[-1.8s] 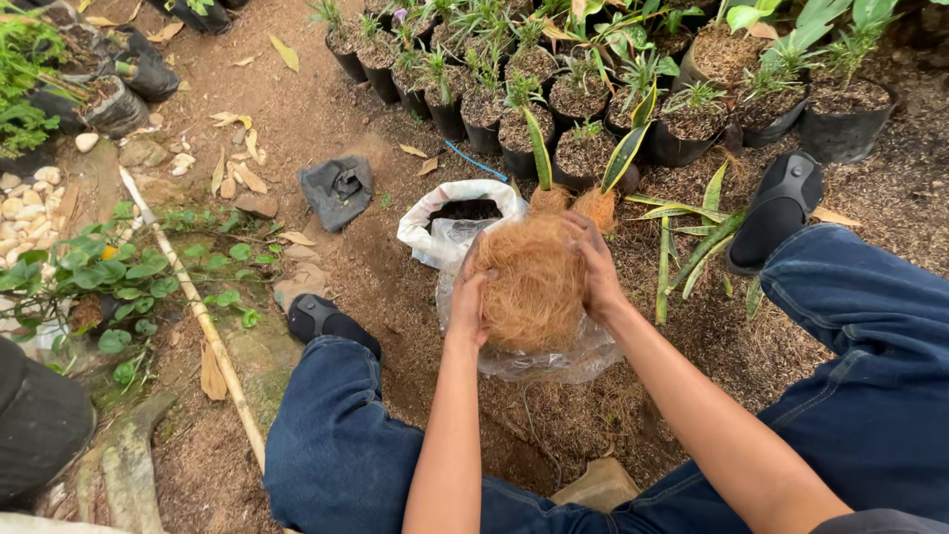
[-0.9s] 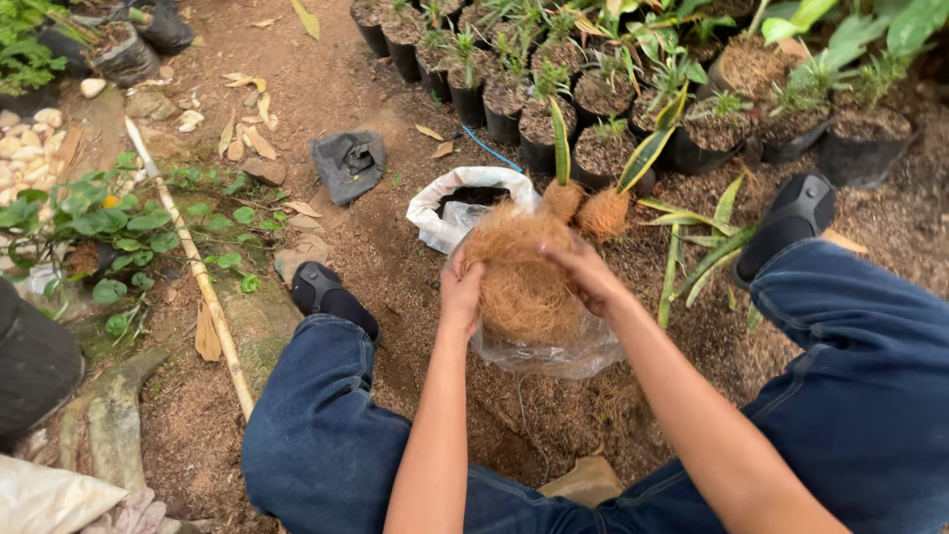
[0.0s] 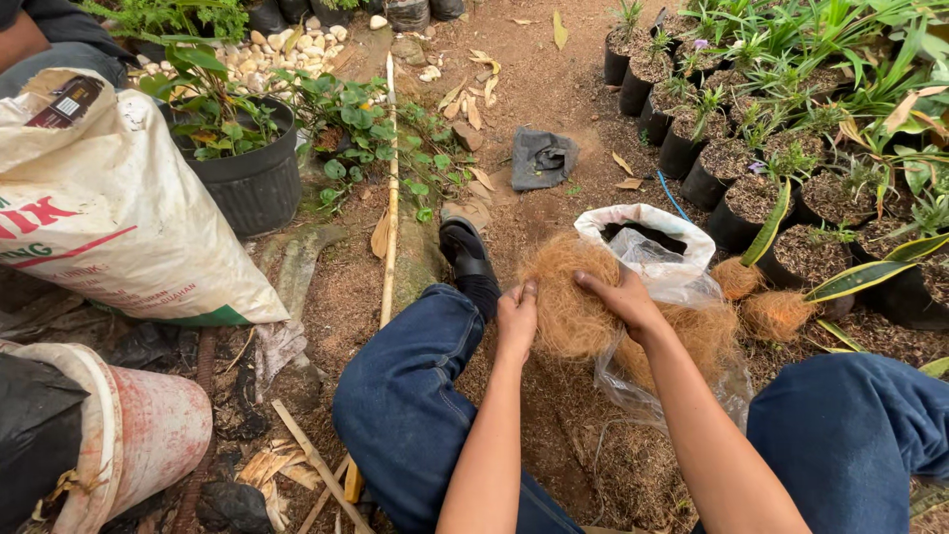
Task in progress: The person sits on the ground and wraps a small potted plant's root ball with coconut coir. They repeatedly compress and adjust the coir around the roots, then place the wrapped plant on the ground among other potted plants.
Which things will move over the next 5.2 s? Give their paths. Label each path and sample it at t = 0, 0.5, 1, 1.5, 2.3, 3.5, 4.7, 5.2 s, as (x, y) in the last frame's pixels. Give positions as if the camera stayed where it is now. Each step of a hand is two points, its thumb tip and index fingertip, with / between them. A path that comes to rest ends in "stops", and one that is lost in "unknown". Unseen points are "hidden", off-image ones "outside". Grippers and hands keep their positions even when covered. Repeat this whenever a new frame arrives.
wad of brown coconut coir: (571, 294) (601, 297) (699, 321) (707, 328) (699, 325) (733, 317) (751, 312) (722, 296)
snake plant with dark soil root ball: (842, 297) (842, 297) (842, 297) (842, 297) (842, 297) (902, 291) outside (774, 305)
left hand: (535, 279)/(536, 291) (582, 288)/(566, 276) (679, 318)/(659, 299) (700, 330)/(661, 300) (680, 300)/(676, 293) (724, 307)/(688, 290) (720, 310)/(712, 309) (720, 304)/(738, 315)
right hand: (578, 279)/(606, 262) (611, 283)/(643, 269) (701, 329)/(726, 316) (719, 331)/(745, 318) (705, 334)/(732, 320) (880, 274)/(919, 268) (894, 309)/(941, 299) (735, 324)/(793, 284)

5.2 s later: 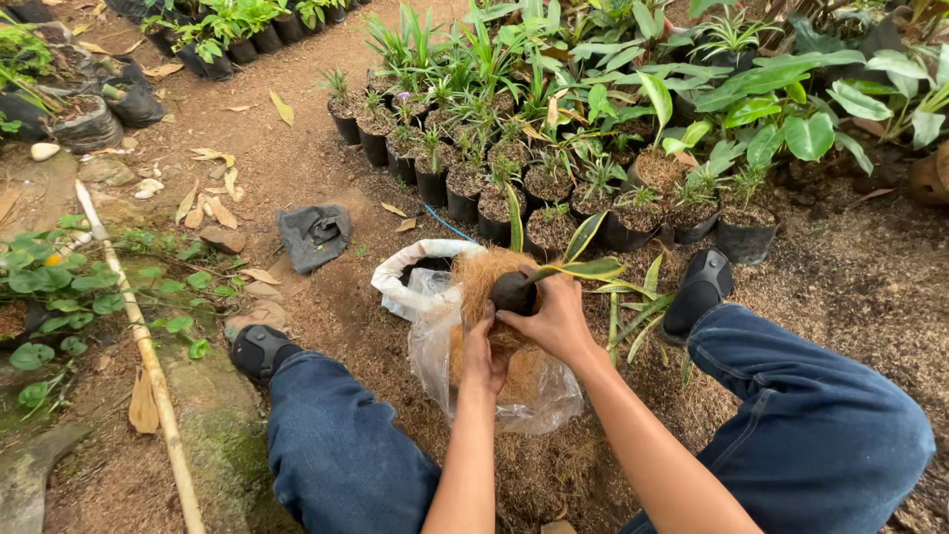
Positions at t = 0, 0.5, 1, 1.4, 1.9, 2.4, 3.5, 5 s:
wad of brown coconut coir: (489, 297) (534, 329) (539, 346) (539, 340) (542, 341) (550, 344) (548, 347) (497, 351)
snake plant with dark soil root ball: (519, 289) (544, 323) (554, 341) (549, 326) (528, 331) (555, 333) (551, 348) (487, 347)
left hand: (491, 304)/(508, 305) (512, 336)/(517, 333) (525, 335)/(497, 337) (541, 341)/(507, 324) (552, 342)/(519, 314) (570, 359)/(543, 311) (572, 370)/(546, 327) (445, 352)/(468, 335)
right hand: (500, 319)/(522, 267) (597, 318)/(570, 324) (592, 332)/(566, 331) (581, 325)/(557, 322) (606, 331)/(568, 328) (584, 323)/(553, 318) (575, 321)/(549, 316) (529, 316)/(513, 311)

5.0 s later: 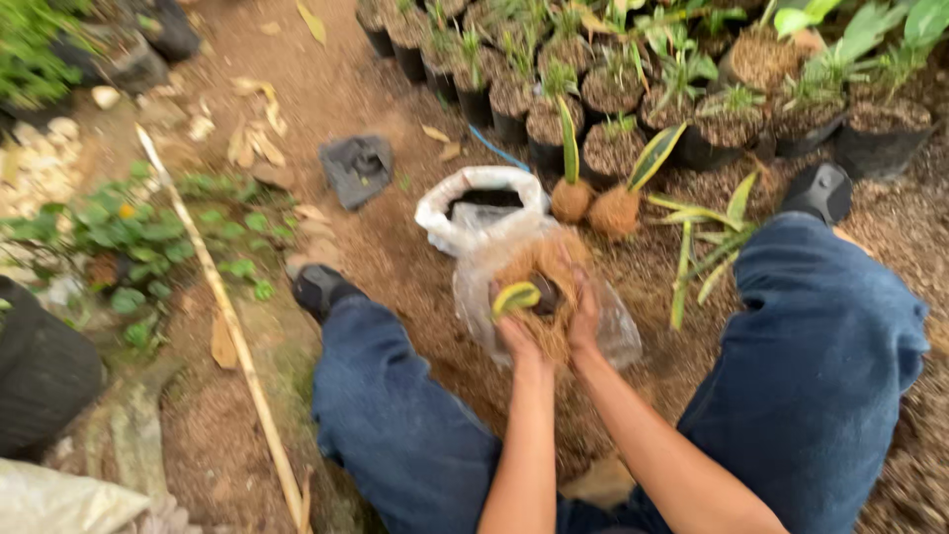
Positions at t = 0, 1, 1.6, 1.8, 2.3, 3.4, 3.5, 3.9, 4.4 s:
wad of brown coconut coir: (546, 297) (544, 306) (508, 312) (519, 316) (527, 327) (535, 311) (533, 316) (530, 314) (537, 296)
snake plant with dark soil root ball: (534, 295) (541, 291) (500, 292) (518, 297) (530, 310) (532, 299) (528, 298) (532, 294) (546, 282)
left hand: (490, 297)/(516, 278) (496, 291)/(506, 270) (442, 292)/(475, 266) (464, 293)/(475, 275) (495, 293)/(503, 275) (506, 307)/(526, 288) (480, 297)/(507, 301) (459, 302)/(480, 283) (546, 322)/(515, 246)
right hand: (582, 262)/(564, 254) (575, 260)/(564, 265) (543, 365)/(549, 251) (528, 372)/(545, 266) (526, 373)/(539, 269) (535, 327)/(539, 271) (531, 357)/(534, 264) (526, 360)/(542, 264) (539, 334)/(554, 259)

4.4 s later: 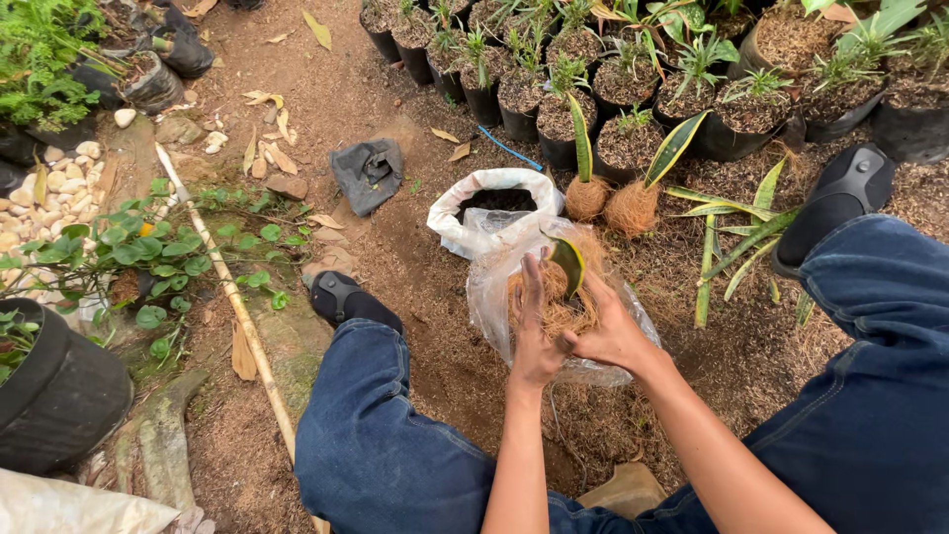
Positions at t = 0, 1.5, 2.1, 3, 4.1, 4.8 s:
wad of brown coconut coir: (556, 304) (549, 295) (550, 302) (546, 301) (514, 298) (486, 245)
snake plant with dark soil root ball: (565, 289) (549, 285) (523, 288) (514, 286) (473, 288) (463, 231)
left hand: (567, 337)/(531, 255) (578, 313)/(561, 276) (542, 295)/(534, 275) (529, 283)/(521, 264) (489, 293)/(484, 272) (500, 297)/(395, 206)
right hand: (560, 341)/(573, 263) (548, 336)/(594, 245) (570, 288)/(572, 243) (577, 263)/(560, 249) (503, 307)/(512, 261) (518, 211)/(512, 191)

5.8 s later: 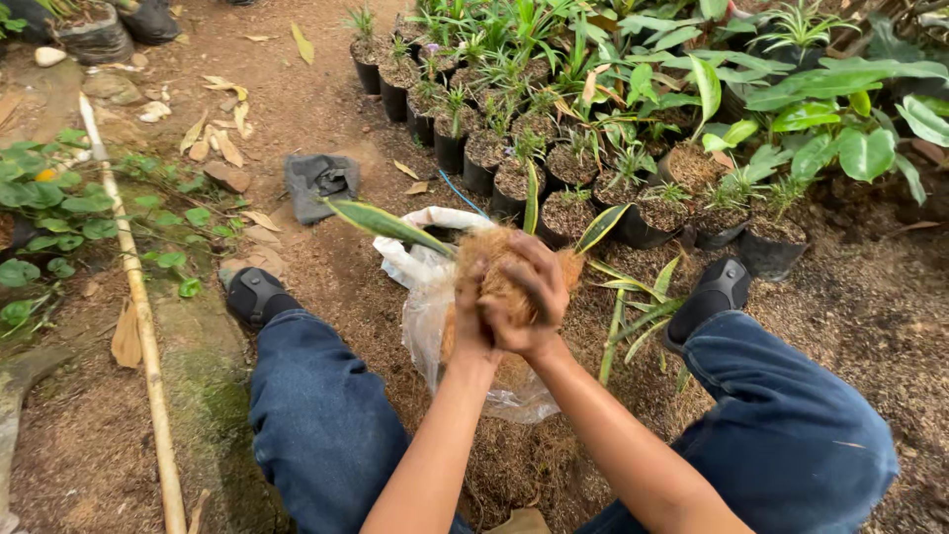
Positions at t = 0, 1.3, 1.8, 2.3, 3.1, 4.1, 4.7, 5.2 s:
wad of brown coconut coir: (504, 279) (445, 262) (463, 267) (455, 265) (454, 279) (431, 269) (438, 270) (434, 280)
snake plant with dark soil root ball: (472, 260) (411, 262) (437, 262) (415, 257) (432, 254) (400, 249) (408, 248) (400, 262)
left hand: (480, 257)/(487, 253) (408, 246)/(426, 230) (477, 264)/(467, 248) (427, 238)/(430, 228) (481, 275)/(473, 252) (435, 270)/(426, 235) (445, 273)/(436, 241) (419, 277)/(426, 257)
right hand: (485, 300)/(506, 252) (483, 280)/(512, 205) (494, 247)/(488, 231) (501, 256)/(494, 210) (491, 233)/(461, 241) (455, 235)/(458, 233) (458, 232)/(460, 234) (473, 235)/(472, 228)

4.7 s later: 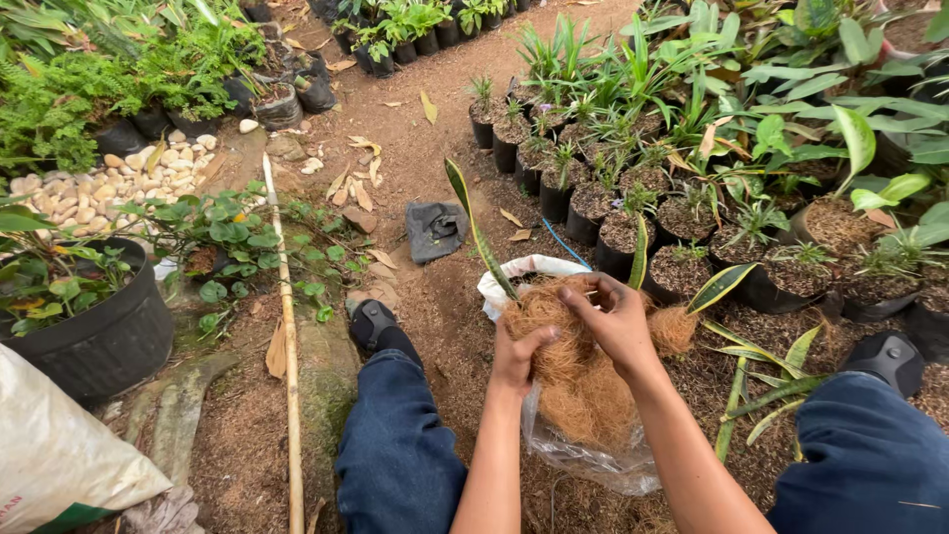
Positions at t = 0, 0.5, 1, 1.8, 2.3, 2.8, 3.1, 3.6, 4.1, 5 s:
wad of brown coconut coir: (549, 326) (543, 335) (538, 364) (516, 378) (514, 380) (600, 346) (610, 346) (623, 347) (659, 346) (618, 365)
snake plant with dark soil root ball: (520, 303) (510, 314) (511, 329) (492, 337) (487, 339) (575, 316) (584, 315) (600, 320) (646, 306) (584, 322)
small tuft of coconut coir: hidden hidden (617, 306) (697, 293) (607, 369) hidden hidden hidden hidden hidden
small tuft of coconut coir: hidden hidden hidden hidden hidden hidden hidden (553, 334) (493, 326) hidden
left hand: (556, 331)/(548, 297) (528, 330)/(535, 310) (539, 355)/(532, 324) (513, 357)/(510, 332) (493, 371)/(518, 335) (559, 342)/(527, 300) (559, 335)/(555, 328) (562, 338)/(561, 327) (507, 324)/(504, 323) (611, 425)/(595, 313)
right hand: (571, 290)/(573, 291) (587, 295)/(586, 287) (597, 318)/(600, 292) (678, 286)/(668, 290) (567, 411)/(571, 367) (580, 371)/(584, 338) (592, 371)/(599, 342) (607, 370)/(606, 349) (651, 356)/(643, 336) (665, 348)/(599, 332)

